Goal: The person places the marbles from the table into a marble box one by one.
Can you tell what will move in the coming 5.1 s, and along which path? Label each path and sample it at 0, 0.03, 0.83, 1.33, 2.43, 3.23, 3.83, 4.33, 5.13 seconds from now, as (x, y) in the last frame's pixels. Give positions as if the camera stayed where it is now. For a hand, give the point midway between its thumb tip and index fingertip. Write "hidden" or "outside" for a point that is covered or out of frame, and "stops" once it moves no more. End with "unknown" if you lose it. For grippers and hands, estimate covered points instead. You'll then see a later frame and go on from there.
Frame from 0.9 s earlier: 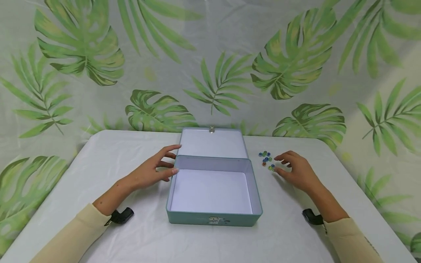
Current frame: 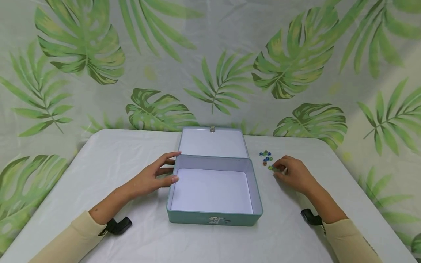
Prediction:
pale green glass marble: (274, 169) (274, 169) (272, 170) (266, 167) (249, 171) (246, 184) stops
right hand: (276, 170) (276, 171) (274, 170) (267, 167) (252, 171) (265, 163) (275, 164) (277, 168) (275, 169)

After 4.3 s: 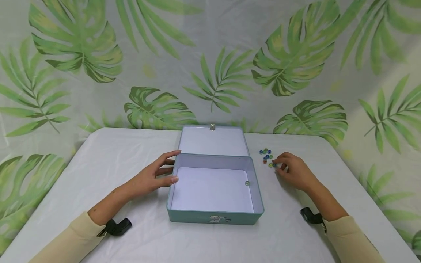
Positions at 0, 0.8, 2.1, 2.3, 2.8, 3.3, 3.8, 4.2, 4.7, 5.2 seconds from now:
blue glass marble: (274, 164) (273, 165) (251, 170) (250, 169) (195, 170) stops
yellow-green glass marble: (270, 165) (270, 165) (270, 165) (270, 165) (270, 165) (270, 165) (270, 166) (271, 171) (265, 166) (258, 165)
right hand: (277, 165) (275, 167) (253, 170) (252, 171) (262, 163) (273, 161) (274, 168) (273, 171) (266, 166) (260, 166)

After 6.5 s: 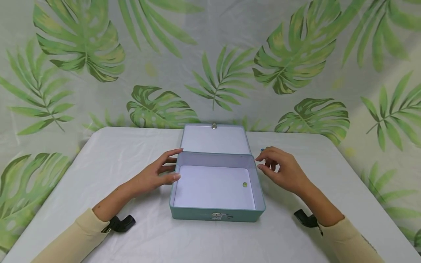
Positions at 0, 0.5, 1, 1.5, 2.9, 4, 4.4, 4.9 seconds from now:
red glass marble: (266, 160) (266, 160) (266, 160) (266, 160) (265, 163) (250, 167) (223, 187) (223, 187)
right hand: (261, 164) (268, 160) (271, 160) (269, 163) (267, 163) (256, 165) (260, 162) (267, 159)

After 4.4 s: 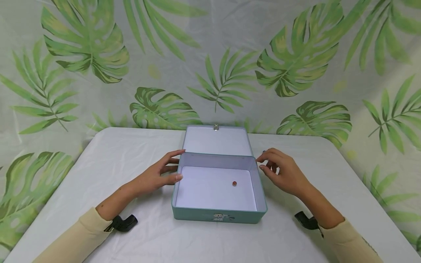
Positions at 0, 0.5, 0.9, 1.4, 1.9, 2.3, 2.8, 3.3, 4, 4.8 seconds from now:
light blue glass marble: (268, 159) (268, 159) (268, 159) (269, 159) (269, 159) (268, 164) (268, 164) (269, 172) (263, 164) (250, 192)
right hand: (262, 164) (269, 161) (272, 160) (271, 163) (272, 164) (271, 168) (271, 167) (271, 172) (265, 165) (257, 170)

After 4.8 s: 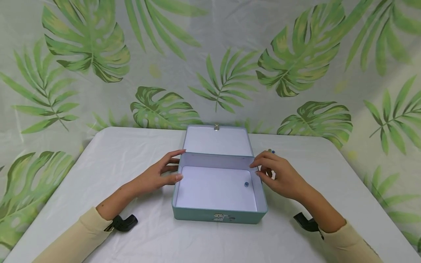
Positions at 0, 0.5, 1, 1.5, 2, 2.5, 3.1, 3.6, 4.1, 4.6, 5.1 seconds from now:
green glass marble: hidden hidden (275, 157) (275, 157) (275, 157) (275, 158) (275, 165) (272, 165) (265, 163) (258, 166) (250, 209)
right hand: (257, 170) (266, 162) (272, 157) (277, 155) (277, 159) (277, 162) (277, 166) (274, 165) (267, 164) (261, 167) (260, 167)

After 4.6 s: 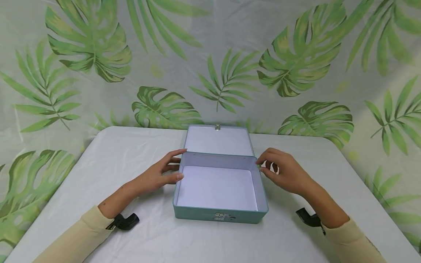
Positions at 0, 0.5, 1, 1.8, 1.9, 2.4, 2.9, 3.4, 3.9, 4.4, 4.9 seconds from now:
green glass marble: (259, 166) (250, 209) stops
dark blue glass marble: (272, 157) (272, 157) (272, 157) (272, 157) (272, 157) (271, 158) (271, 161) (273, 166) (270, 164) (263, 164) (253, 169)
right hand: (262, 167) (261, 167) (269, 161) (275, 160) (275, 160) (273, 163) (274, 165) (276, 167) (272, 164) (265, 164) (256, 170)

